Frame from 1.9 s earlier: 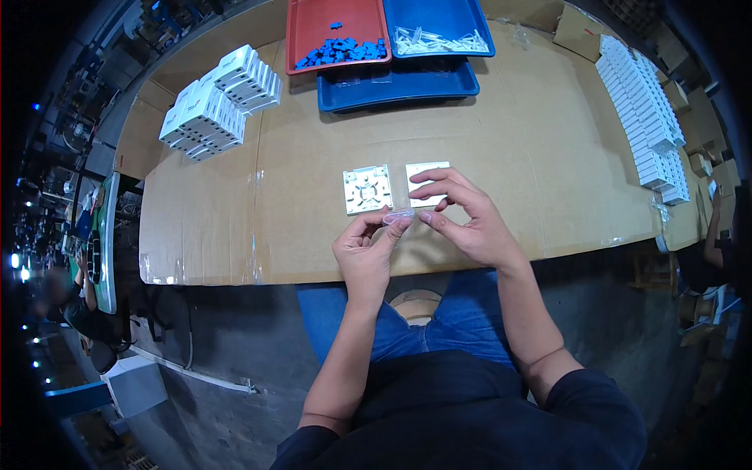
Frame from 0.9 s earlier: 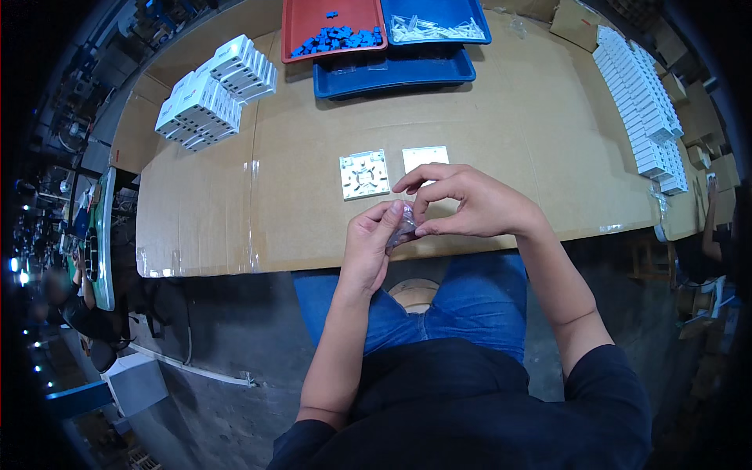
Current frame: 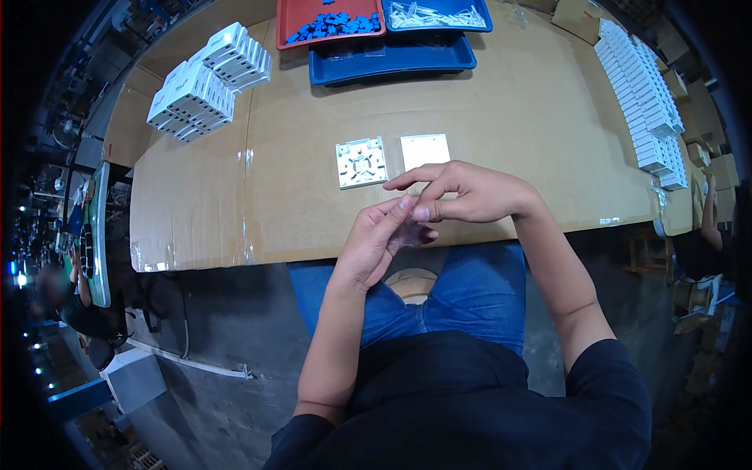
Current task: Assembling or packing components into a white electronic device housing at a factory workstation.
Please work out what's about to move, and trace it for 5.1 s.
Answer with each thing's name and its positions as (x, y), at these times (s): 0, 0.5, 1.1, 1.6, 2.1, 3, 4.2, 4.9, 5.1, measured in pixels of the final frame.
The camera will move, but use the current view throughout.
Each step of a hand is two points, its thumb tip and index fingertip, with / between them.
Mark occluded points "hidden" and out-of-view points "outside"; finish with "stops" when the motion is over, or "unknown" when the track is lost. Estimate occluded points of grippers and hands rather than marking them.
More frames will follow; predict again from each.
small clear zip bag: (408, 228) (410, 216) (402, 210) (401, 208) (405, 206) (399, 203) (397, 212) (397, 204) (402, 202)
small metal screw: hidden hidden hidden hidden hidden (414, 165) hidden (395, 218) (399, 216)
left hand: (402, 195)/(426, 211) (397, 190)/(427, 200) (388, 182)/(418, 185) (386, 185)/(421, 185) (390, 184)/(425, 186) (382, 182)/(418, 183) (384, 184)/(409, 181) (377, 182)/(419, 188) (382, 183)/(422, 187)
right hand: (417, 218)/(414, 226) (407, 182)/(410, 212) (416, 158)/(415, 174) (427, 15)/(429, 15) (418, 15)/(425, 12) (424, 156)/(418, 155) (381, 192)/(384, 199) (423, 90)/(418, 95) (466, 25)/(461, 20)

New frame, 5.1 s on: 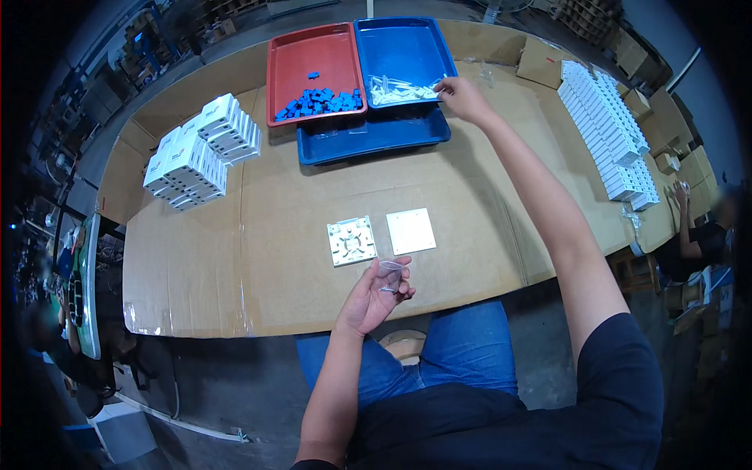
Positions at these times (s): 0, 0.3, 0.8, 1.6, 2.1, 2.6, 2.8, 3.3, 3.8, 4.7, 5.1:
white wall plug: hidden hidden (411, 59) (394, 258) (385, 284) stops
small metal screw: hidden hidden hidden hidden hidden hidden hidden hidden hidden (414, 71) (406, 224)
left hand: (370, 260)/(406, 260) (370, 261)/(405, 260) (367, 261)/(402, 260) (368, 257)/(399, 257) (368, 259)/(394, 257) (370, 263)/(391, 256) (362, 259)/(397, 257) stops
right hand: (435, 96)/(431, 91) (435, 90)/(429, 86) (414, 66)/(410, 61) (400, 259)/(394, 253) (382, 263)/(377, 264) (380, 273)/(383, 280) (390, 197)/(385, 203) (440, 83)/(432, 82) (432, 87)/(430, 87) (415, 73)/(411, 77) (415, 216)/(408, 211)

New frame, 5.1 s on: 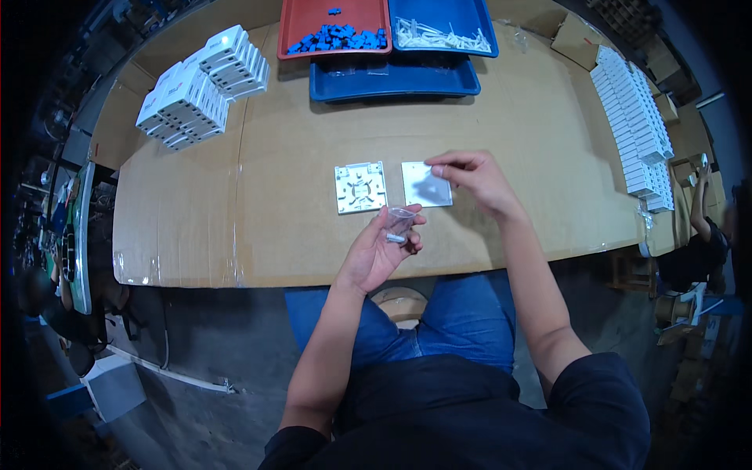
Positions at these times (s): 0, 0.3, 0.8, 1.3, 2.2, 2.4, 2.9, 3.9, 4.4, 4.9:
small clear zip bag: (398, 224) (400, 227) (401, 232) (399, 235) (397, 228) (397, 228) (400, 230) (406, 236) (428, 258) (428, 259)
white wall plug: (395, 237) (395, 239) (397, 242) (395, 241) (397, 240) (395, 240) (398, 243) (404, 250) (422, 270) hidden
small metal screw: (428, 176) (413, 211) hidden hidden hidden hidden hidden hidden hidden hidden
white wall plug: hidden hidden hidden hidden hidden hidden hidden (453, 190) (441, 245) hidden
right hand: (438, 169)/(431, 162) (424, 205)/(421, 201) (410, 221)/(402, 216) (396, 217)/(394, 222) (423, 101)/(418, 99) (423, 47)/(417, 41) (413, 41)/(406, 39) (463, 192)/(460, 182) (448, 249)/(447, 239) (442, 241)/(429, 244)

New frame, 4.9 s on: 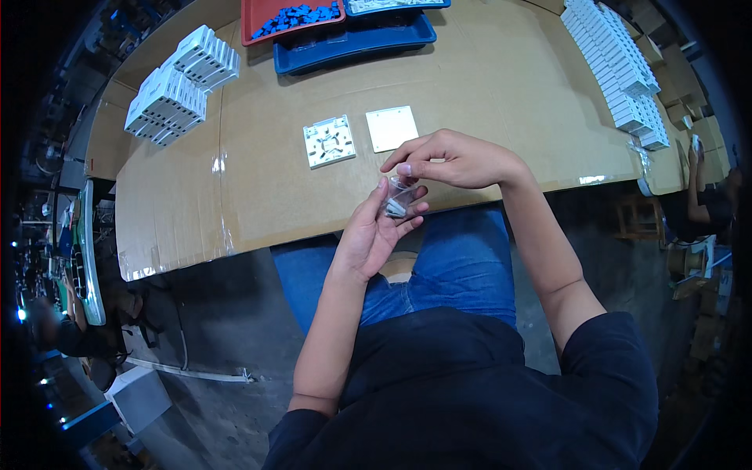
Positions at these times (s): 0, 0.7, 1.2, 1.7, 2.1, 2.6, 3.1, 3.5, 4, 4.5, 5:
small clear zip bag: (398, 196) (396, 194) (392, 190) (380, 182) (388, 182) (391, 185) (389, 182) (372, 145) (394, 173) (398, 186) (387, 185)
thin white plastic stick: hidden hidden hidden hidden hidden hidden outside (405, 37) (400, 125) (395, 177) hidden
left hand: (379, 181)/(408, 179) (378, 177)/(407, 175) (373, 171)/(404, 172) (358, 169)/(394, 164) (366, 169)/(404, 166) (372, 172)/(407, 169) (373, 175)/(404, 165) (352, 120)/(387, 116) (365, 152)/(410, 151) (374, 164)/(411, 160) (372, 165)/(404, 163)
right hand: (403, 171)/(395, 179) (401, 160)/(396, 167) (397, 150)/(387, 156) (386, 3)/(386, 1) outside outside outside (431, 34)/(424, 27) (430, 119)/(425, 114) (407, 164)/(400, 161) (405, 187)/(405, 183)

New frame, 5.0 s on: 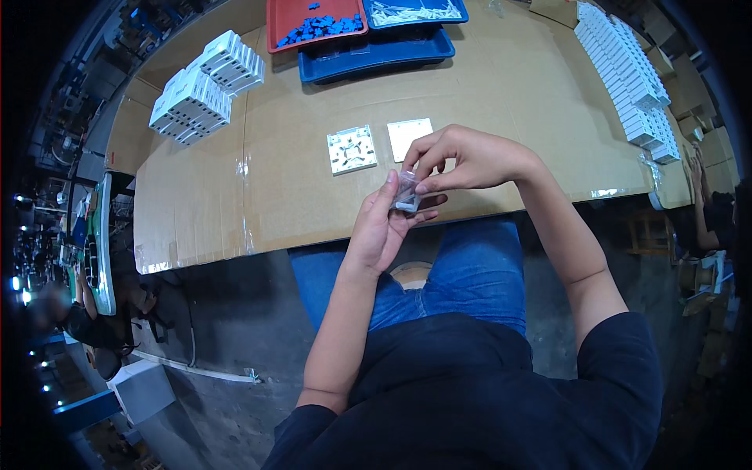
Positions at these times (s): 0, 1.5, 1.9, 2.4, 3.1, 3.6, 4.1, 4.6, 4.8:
small clear zip bag: (407, 193) (401, 185) (398, 184) (398, 185) (399, 184) (399, 187) (401, 182) stops
left hand: (393, 174)/(423, 173) (379, 180)/(381, 174) (381, 182)/(381, 176) (388, 184)/(386, 177) (389, 180)/(388, 175) (378, 177)/(387, 175) (383, 187)/(394, 181) (384, 186)/(381, 180) (386, 186)/(379, 177)
right hand: (423, 196)/(424, 192) (408, 175)/(406, 169) (404, 176)/(402, 169) (402, 181)/(398, 173) (404, 178)/(403, 171) (412, 171)/(405, 167) (418, 161)/(404, 157) (407, 188)/(402, 167) (403, 190)/(400, 174)

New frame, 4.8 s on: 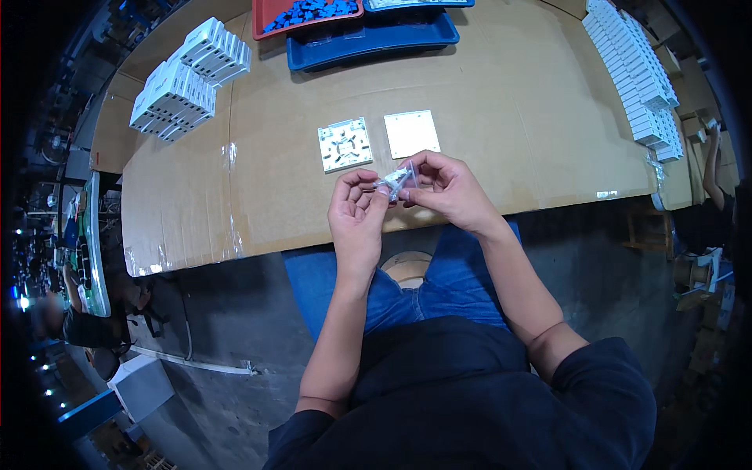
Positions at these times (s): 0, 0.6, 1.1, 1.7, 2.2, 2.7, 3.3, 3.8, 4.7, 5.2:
small clear zip bag: (397, 181) (386, 174) (381, 185) (385, 184) (392, 183) stops
left hand: (384, 187)/(377, 177) (385, 190)/(372, 170) (382, 191)/(363, 166) (382, 189)/(378, 171) (387, 188)/(384, 174) (370, 182)/(370, 184) (368, 187)/(370, 181) (370, 188)/(370, 182) (372, 183)/(377, 177) (371, 189)/(372, 180)
right hand: (403, 193)/(399, 174) (405, 178)/(400, 169) (401, 186)/(398, 173) (398, 184)/(399, 174) (403, 182)/(403, 171) (404, 174)/(399, 171) stops

